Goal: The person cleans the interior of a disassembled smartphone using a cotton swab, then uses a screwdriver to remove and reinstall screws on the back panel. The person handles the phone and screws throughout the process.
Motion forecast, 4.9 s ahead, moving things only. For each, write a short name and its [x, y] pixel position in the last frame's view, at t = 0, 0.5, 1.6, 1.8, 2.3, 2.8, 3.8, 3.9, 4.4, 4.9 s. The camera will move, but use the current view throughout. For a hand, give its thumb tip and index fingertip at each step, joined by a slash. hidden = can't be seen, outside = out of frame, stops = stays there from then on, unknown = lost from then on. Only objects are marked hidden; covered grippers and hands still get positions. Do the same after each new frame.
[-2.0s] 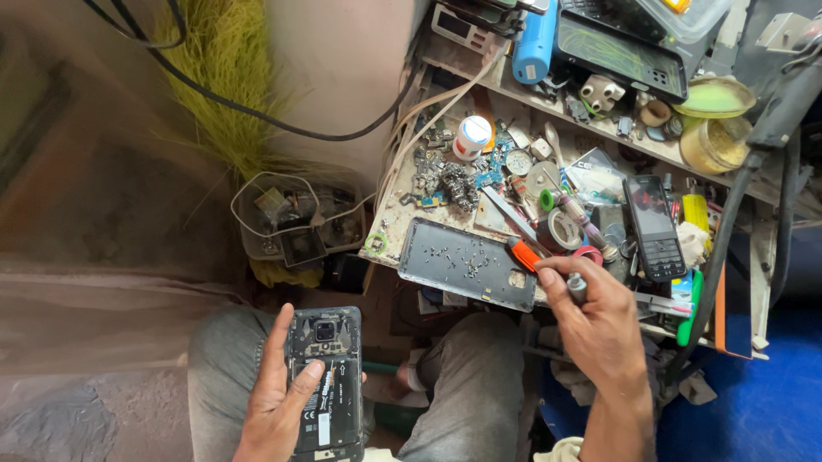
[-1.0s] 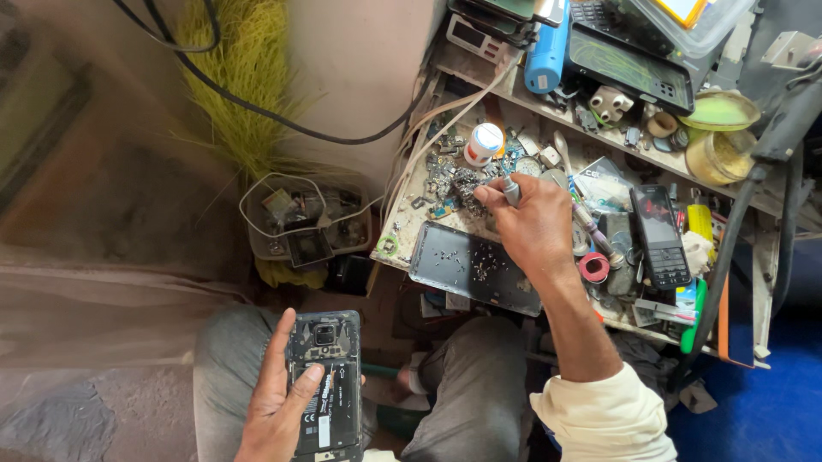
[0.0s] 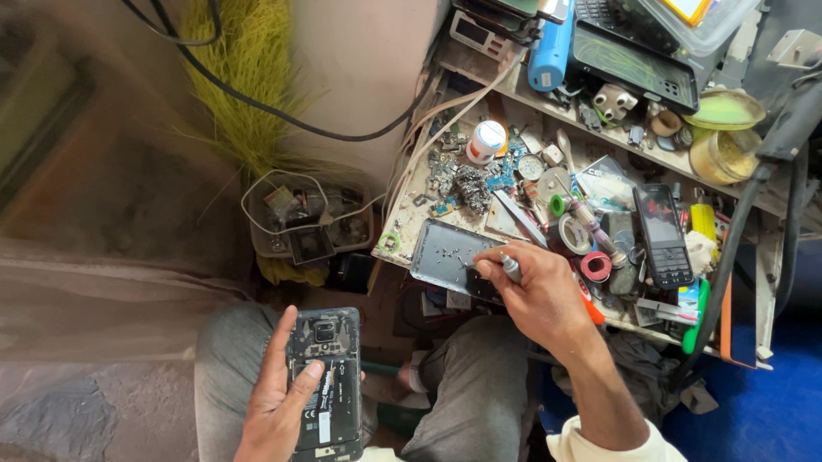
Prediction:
smartphone with exposed interior: [325, 385] [325, 384] [323, 386] [323, 387] [321, 386] [322, 387] [337, 386] [353, 388] [396, 398] [406, 395]
small precision screwdriver: [506, 264] [515, 283] [497, 288] [514, 279] [506, 272] [500, 259] [537, 271] [512, 327] [437, 406] [466, 394]
left hand: [318, 367]/[292, 307] [318, 366]/[294, 310] [317, 370]/[294, 313] [316, 370]/[292, 314] [314, 370]/[290, 315] [315, 370]/[291, 315] [334, 369]/[334, 328] [353, 373]/[366, 347] [400, 379]/[413, 380] [406, 373]/[416, 381]
right hand: [482, 265]/[481, 256] [501, 280]/[489, 259] [494, 291]/[477, 259] [501, 283]/[484, 256] [495, 274]/[482, 249] [482, 260]/[482, 249] [496, 267]/[506, 266] [480, 315]/[491, 313] [422, 391]/[421, 372] [463, 409]/[465, 365]

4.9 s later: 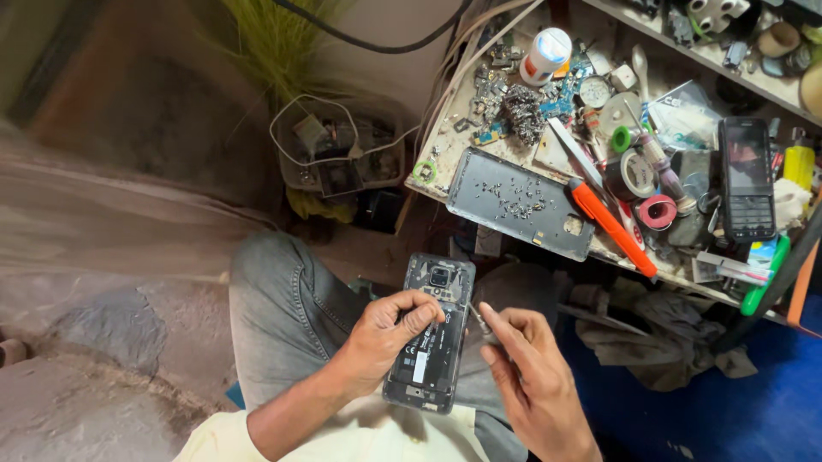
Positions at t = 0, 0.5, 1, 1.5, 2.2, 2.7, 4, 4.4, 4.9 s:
smartphone with exposed interior: [429, 332] [424, 329] [420, 325] [419, 325] [417, 316] [408, 308] [369, 322] stops
small precision screwdriver: [492, 336] [486, 346] [483, 349] [490, 333] [476, 327] [457, 323] [548, 222] [556, 207] [538, 218]
left hand: [430, 311]/[441, 320] [430, 318]/[436, 319] [430, 317]/[433, 317] [425, 325]/[431, 317] [414, 338]/[434, 318] [396, 336]/[422, 315] [373, 312]/[340, 244] [368, 314]/[338, 251] [368, 315]/[340, 252]
right hand: [487, 350]/[493, 308] [475, 346]/[482, 325] [472, 346]/[479, 325] [480, 331]/[489, 312] [461, 329]/[477, 306] [449, 319]/[456, 309] [528, 215]/[532, 201] [533, 204]/[531, 184] [528, 218]/[514, 190]

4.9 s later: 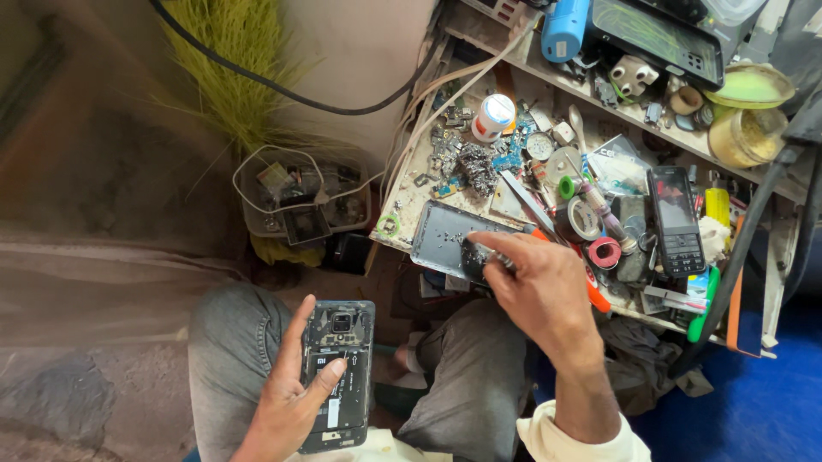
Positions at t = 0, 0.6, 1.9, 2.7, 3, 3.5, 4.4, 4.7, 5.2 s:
small precision screwdriver: [501, 259] [556, 268] [524, 263] [517, 256] [519, 252] [566, 263] [543, 285] [549, 277] [544, 275]
right hand: [491, 259]/[476, 234] [539, 262]/[530, 241] [510, 265]/[498, 243] [500, 253]/[500, 238] [500, 249]/[504, 238] [541, 255]/[537, 239] [525, 282]/[514, 256] [535, 273]/[526, 251] [522, 269]/[524, 256]

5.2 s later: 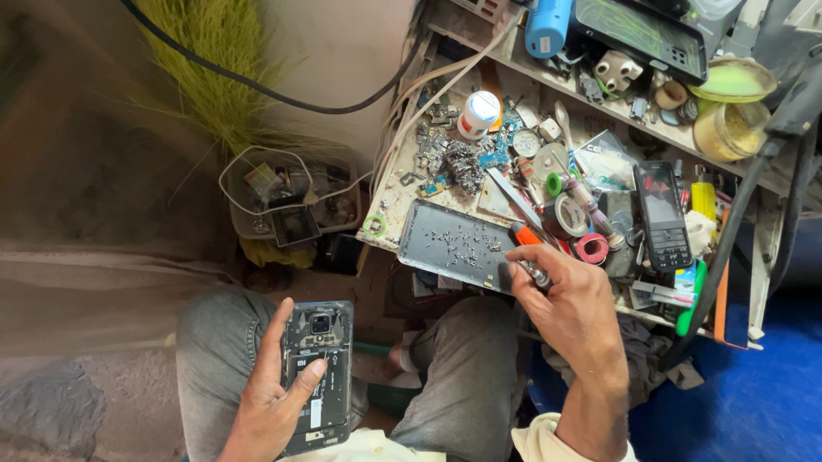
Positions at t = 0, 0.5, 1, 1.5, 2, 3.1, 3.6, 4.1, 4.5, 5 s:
smartphone with exposed interior: [317, 376] [317, 377] [317, 377] [363, 387] [380, 396] [388, 383] [377, 385] [371, 380] [371, 380] [365, 364]
small precision screwdriver: [534, 272] [529, 272] [507, 267] [435, 377] [423, 405] [444, 398] [449, 399] [403, 401] [401, 398] [387, 389]
left hand: [321, 365]/[288, 305] [320, 366]/[288, 305] [321, 366]/[289, 305] [370, 378]/[378, 364] [385, 380]/[391, 380] [390, 371]/[397, 374] [383, 378]/[381, 349] [376, 385]/[323, 313] [374, 390]/[325, 316] [359, 389]/[327, 321]
right hand: [512, 266]/[514, 254] [506, 267]/[510, 255] [491, 261]/[499, 254] [425, 371]/[427, 358] [397, 391]/[401, 377] [427, 400]/[433, 376] [433, 400]/[435, 371] [387, 403]/[390, 377] [384, 402]/[385, 374] [375, 393]/[385, 373]

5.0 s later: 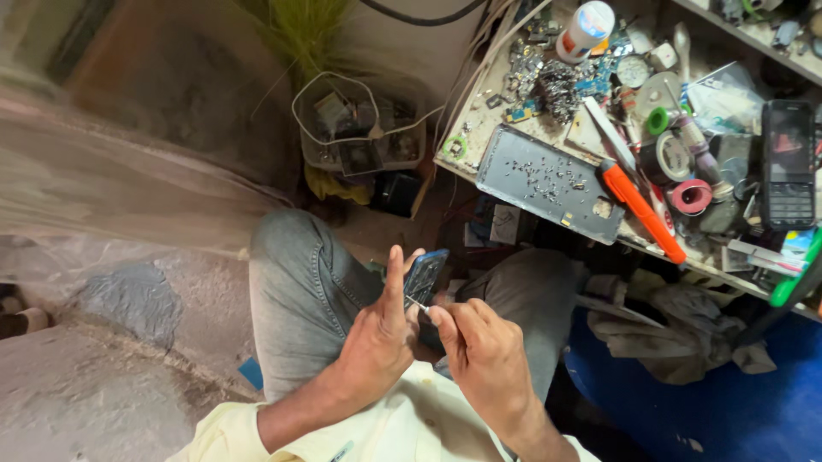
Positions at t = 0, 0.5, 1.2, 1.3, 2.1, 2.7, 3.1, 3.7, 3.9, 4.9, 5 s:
smartphone with exposed interior: [417, 295] [417, 287] [415, 283] [414, 281] [414, 279] [389, 300] [394, 306] [389, 307] [387, 308] [436, 310] [435, 317]
small precision screwdriver: [439, 318] [441, 322] [437, 320] [438, 323] [435, 318] [629, 239] [602, 221] [600, 219] [631, 212] [501, 312] [501, 315]
left hand: [409, 319]/[386, 247] [405, 318]/[389, 250] [398, 313]/[392, 254] [399, 312]/[394, 254] [396, 311]/[394, 256] [386, 276]/[380, 238] [385, 272]/[400, 269] [381, 275]/[395, 272] [379, 276]/[393, 273] [429, 278]/[435, 273] [427, 278]/[438, 274]
right hand: [427, 320]/[438, 303] [426, 325]/[438, 303] [429, 320]/[434, 305] [429, 320]/[433, 306] [422, 319]/[429, 304] [608, 242]/[615, 229] [585, 213]/[582, 188] [589, 209]/[581, 183] [610, 204]/[604, 181] [469, 299]/[461, 290] [468, 300]/[460, 294]

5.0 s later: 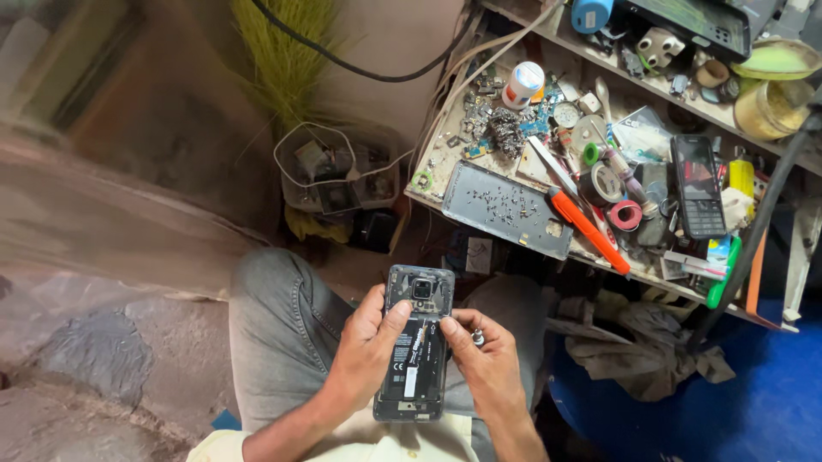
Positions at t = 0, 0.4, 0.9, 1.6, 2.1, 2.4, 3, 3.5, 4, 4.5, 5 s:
smartphone with exposed interior: [415, 343] [415, 346] [395, 348] [383, 345] [379, 345] [376, 344] [372, 337] stops
small precision screwdriver: [478, 338] [479, 340] [567, 275] [571, 256] [551, 244] [561, 251] [542, 257] [580, 199] [551, 162] [523, 223] [529, 226]
left hand: [406, 304]/[416, 301] [406, 306]/[417, 306] [384, 308]/[401, 312] [370, 303]/[393, 306] [366, 304]/[385, 308] [363, 304]/[379, 310] [362, 297]/[377, 295] [367, 297]/[379, 289] [364, 298]/[377, 289] [362, 296]/[375, 287] [359, 298]/[370, 287]
right hand: [446, 326]/[438, 321] [446, 329]/[439, 326] [549, 260]/[545, 240] [547, 246]/[550, 234] [536, 233]/[540, 226] [545, 240]/[538, 219] [529, 253]/[517, 226] [549, 181]/[553, 168] [522, 153]/[530, 149] [496, 216]/[498, 209] [506, 224]/[496, 204]

